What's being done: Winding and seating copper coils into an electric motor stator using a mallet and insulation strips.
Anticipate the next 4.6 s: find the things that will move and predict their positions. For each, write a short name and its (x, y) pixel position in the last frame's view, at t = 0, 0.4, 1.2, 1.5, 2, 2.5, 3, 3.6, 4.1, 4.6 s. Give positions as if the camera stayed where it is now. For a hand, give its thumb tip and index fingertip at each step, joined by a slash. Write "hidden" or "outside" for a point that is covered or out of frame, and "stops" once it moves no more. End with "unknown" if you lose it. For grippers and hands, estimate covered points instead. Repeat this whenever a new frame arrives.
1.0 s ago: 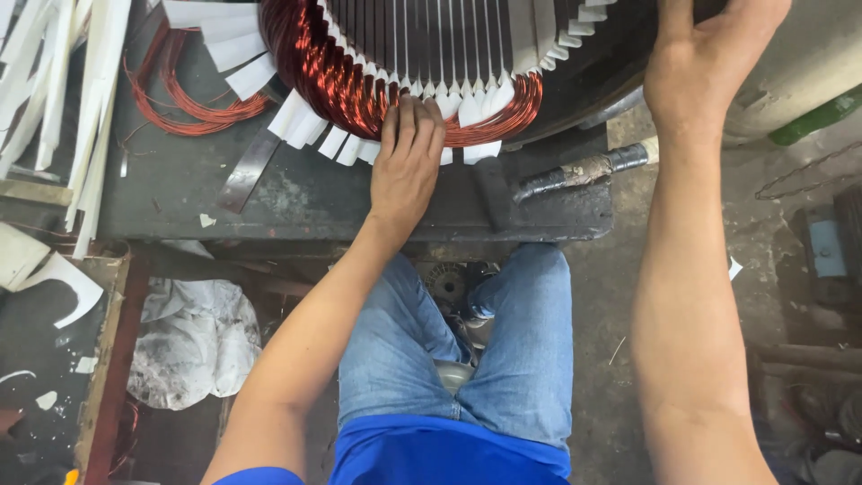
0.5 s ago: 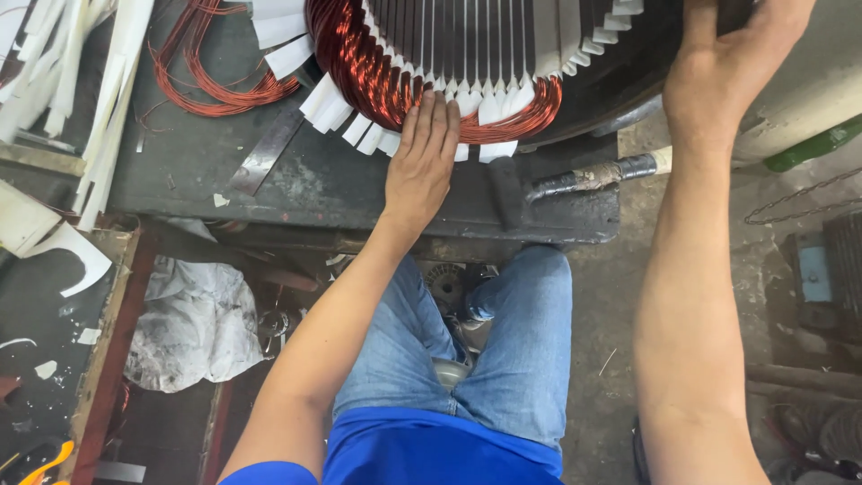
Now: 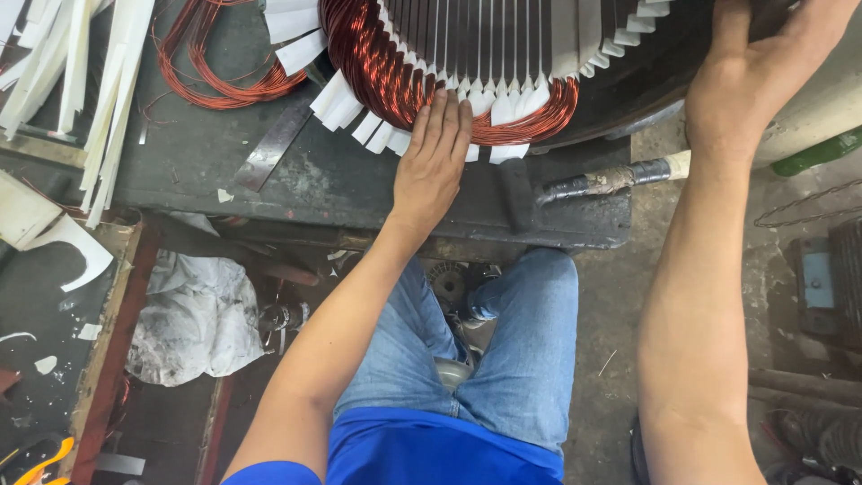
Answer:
left hand: (444, 144)/(466, 102) (448, 141)/(466, 102) (449, 142)/(467, 103) (448, 142)/(468, 103) (447, 143)/(467, 103) (447, 142)/(467, 102) (447, 143)/(466, 103) (447, 143)/(466, 102) (520, 186)/(503, 98) (537, 162)/(519, 106)

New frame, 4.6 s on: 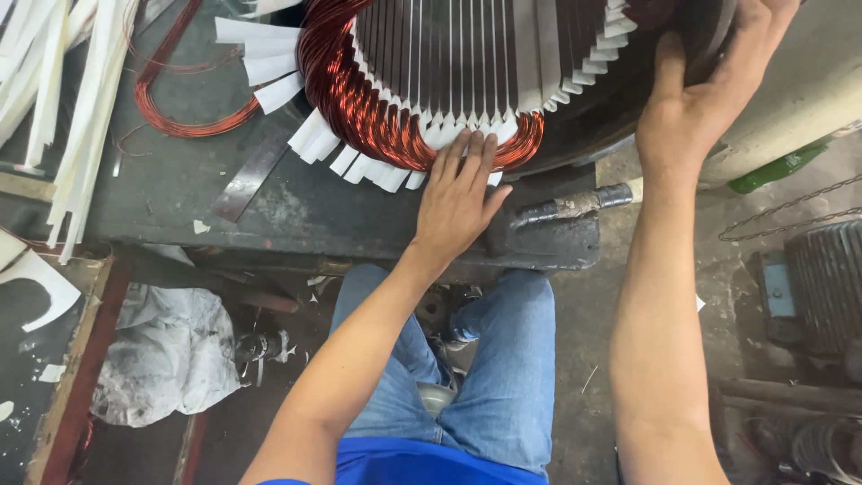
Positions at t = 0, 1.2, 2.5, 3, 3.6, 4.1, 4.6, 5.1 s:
left hand: (512, 189)/(493, 138) (498, 182)/(494, 138) (497, 182)/(493, 137) (497, 182)/(493, 138) (497, 182)/(492, 138) (506, 182)/(491, 137) (555, 130)/(534, 83) (563, 136)/(535, 80)
right hand: (671, 41)/(712, 7) (665, 39)/outside (658, 45)/outside (658, 41)/outside (661, 38)/outside (657, 40)/outside (679, 30)/outside (668, 34)/outside

